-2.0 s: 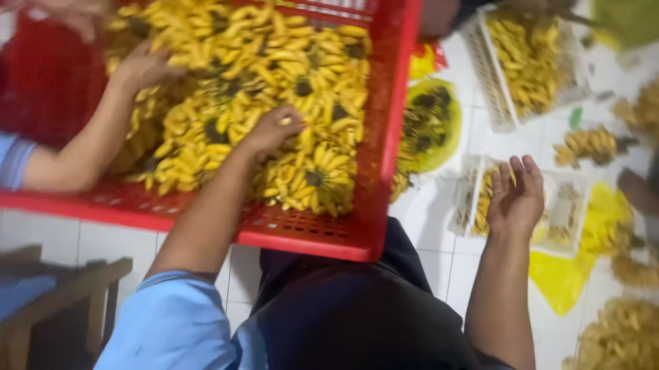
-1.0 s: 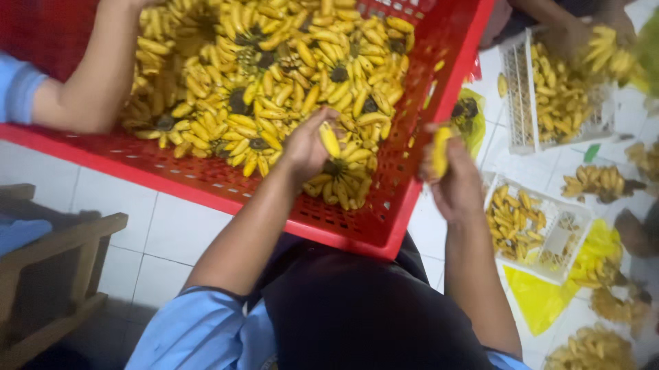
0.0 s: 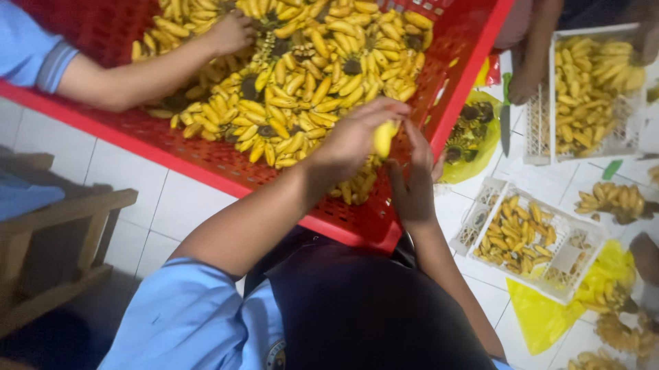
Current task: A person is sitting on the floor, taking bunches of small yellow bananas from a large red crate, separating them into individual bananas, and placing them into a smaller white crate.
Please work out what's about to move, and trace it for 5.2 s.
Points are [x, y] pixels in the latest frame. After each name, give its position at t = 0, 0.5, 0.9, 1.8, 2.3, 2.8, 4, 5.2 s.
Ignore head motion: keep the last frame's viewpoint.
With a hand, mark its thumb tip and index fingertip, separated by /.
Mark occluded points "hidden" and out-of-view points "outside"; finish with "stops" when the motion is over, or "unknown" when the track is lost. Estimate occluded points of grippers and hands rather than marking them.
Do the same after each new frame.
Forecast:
small yellow banana: [384, 138] [408, 170] [396, 172] [385, 166] [474, 232] hidden hidden hidden
small yellow banana: hidden hidden hidden [370, 144] [498, 205] hidden hidden hidden
left hand: [393, 119]/[405, 111] [372, 123]/[392, 108] [315, 136]/[312, 130] [347, 128]/[344, 125] [329, 131]/[331, 129] [375, 81]/[373, 87] [292, 142]/[308, 120] [335, 115]/[333, 109]
right hand: [397, 162]/[414, 130] [402, 190]/[402, 159] [385, 175]/[389, 168] [367, 165]/[374, 145] [479, 212]/[482, 206] [574, 232]/[572, 230] [554, 250]/[547, 246] [387, 160]/[390, 143]

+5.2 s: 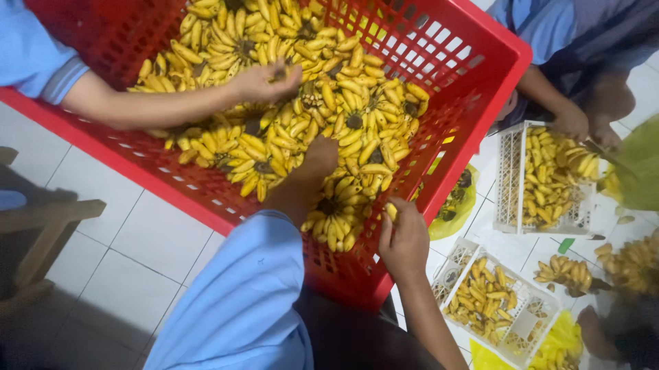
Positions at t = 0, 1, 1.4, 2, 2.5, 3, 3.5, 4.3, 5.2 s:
pair of small yellow bananas: hidden hidden [363, 132] [375, 168] [410, 191] [483, 289] hidden hidden hidden
left hand: [335, 160]/[334, 153] [331, 155]/[333, 149] [375, 151]/[365, 140] [374, 163]/[389, 152] [405, 181]/[410, 159] [335, 215]/[337, 221] [327, 254]/[316, 260] [255, 208]/[247, 193] [256, 207]/[249, 193]
right hand: [387, 219]/[392, 204] [386, 219]/[389, 201] [394, 220]/[401, 207] [414, 181]/[408, 181] [402, 183]/[403, 172] [495, 284]/[491, 274] [545, 298]/[546, 291] [333, 155]/[336, 138] [273, 156]/[280, 145]

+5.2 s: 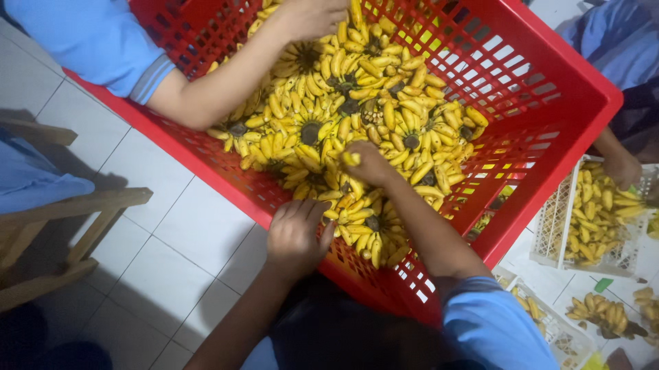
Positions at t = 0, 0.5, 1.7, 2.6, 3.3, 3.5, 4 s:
small yellow banana: [352, 158] [349, 177] outside hidden hidden hidden hidden
small yellow banana: hidden hidden [360, 160] [457, 242] [567, 351] hidden hidden
left hand: [336, 228]/[330, 213] [335, 230]/[331, 212] [360, 175]/[357, 163] [473, 223]/[474, 243] [399, 182]/[407, 182] [406, 178]/[407, 167] [390, 233]/[389, 215]
right hand: [341, 173]/[347, 162] [340, 195]/[346, 179] outside/[515, 368] [442, 257]/[461, 238] [559, 348]/[574, 344] [546, 292]/[531, 285] [464, 243]/[464, 244]

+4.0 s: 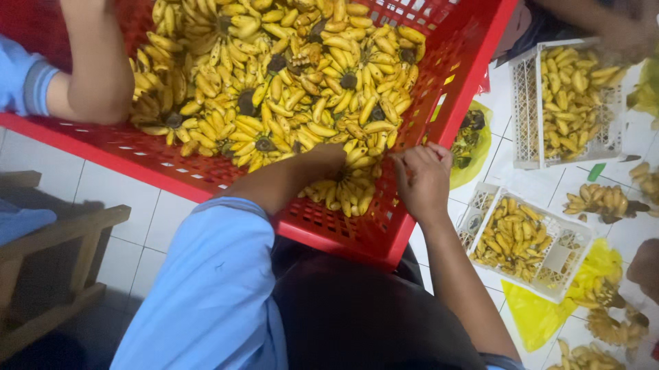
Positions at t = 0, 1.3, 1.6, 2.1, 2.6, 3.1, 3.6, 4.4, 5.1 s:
left hand: [345, 181]/[342, 164] [336, 178]/[338, 168] [348, 165]/[345, 152] [345, 156]/[337, 150] [340, 141]/[336, 138] [332, 121]/[323, 126] [334, 120]/[333, 118] [366, 114]/[367, 125] [348, 177]/[343, 180]
right hand: [395, 166]/[396, 167] [401, 164]/[398, 162] [402, 164]/[399, 161] [402, 163]/[400, 163] [401, 162]/[398, 161] [402, 162]/[398, 160] [403, 163]/[398, 162] [406, 167]/[406, 139] [538, 261]/[542, 257]

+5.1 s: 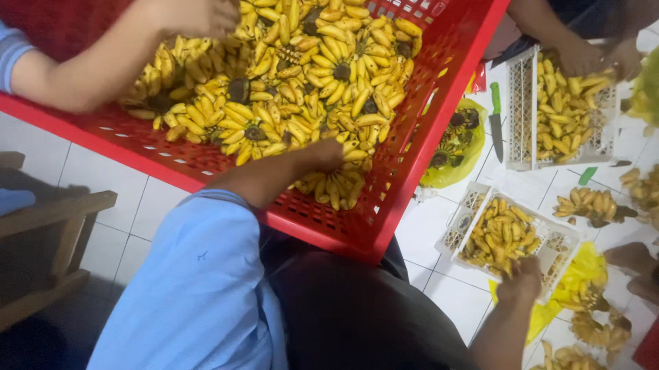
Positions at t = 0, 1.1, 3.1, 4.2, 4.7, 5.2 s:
small yellow banana: hidden hidden hidden [368, 155] [400, 171] hidden
small yellow banana: hidden hidden hidden [351, 140] [424, 176] hidden
left hand: [339, 171]/[334, 173] [371, 117]/[369, 131] [356, 188]/[359, 196] [367, 159]/[365, 158] [372, 150]/[379, 140] [263, 157]/[257, 150]
right hand: [527, 261]/[532, 258] [374, 155]/[394, 116] [542, 250]/[538, 250] [378, 176]/[384, 137] [409, 178]/[416, 159] [519, 274]/[517, 270]

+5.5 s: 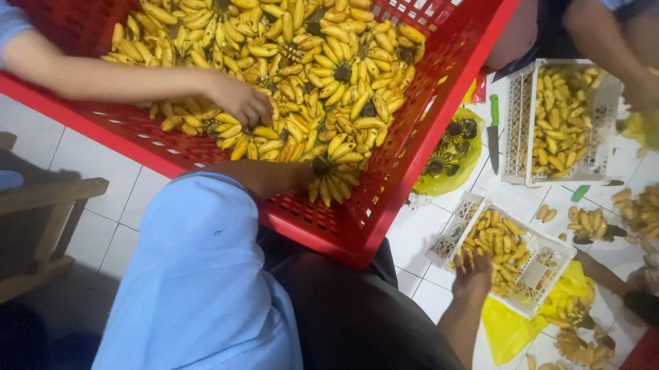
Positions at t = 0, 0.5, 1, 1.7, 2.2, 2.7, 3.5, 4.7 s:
fan-shaped banana bunch: [326, 168] [326, 168] [326, 168] [326, 168] [326, 168] [326, 168] [326, 168] [325, 125]
small yellow banana: hidden hidden [406, 132] [422, 166] [495, 255] hidden hidden hidden
small yellow banana: hidden hidden [418, 155] [434, 175] [489, 266] hidden hidden hidden
left hand: [253, 141]/[256, 139] [327, 144]/[334, 148] [412, 154]/[417, 135] [406, 169]/[428, 156] [383, 193]/[402, 182] [340, 153]/[341, 152] [328, 184]/[327, 160] [309, 143]/[309, 117]
right hand: [484, 264]/[482, 256] [461, 223]/[464, 213] [396, 168]/[414, 137] [423, 170]/[422, 166] [502, 256]/[500, 258] [466, 187]/[477, 177] [373, 175]/[371, 166] [401, 135]/[394, 115]

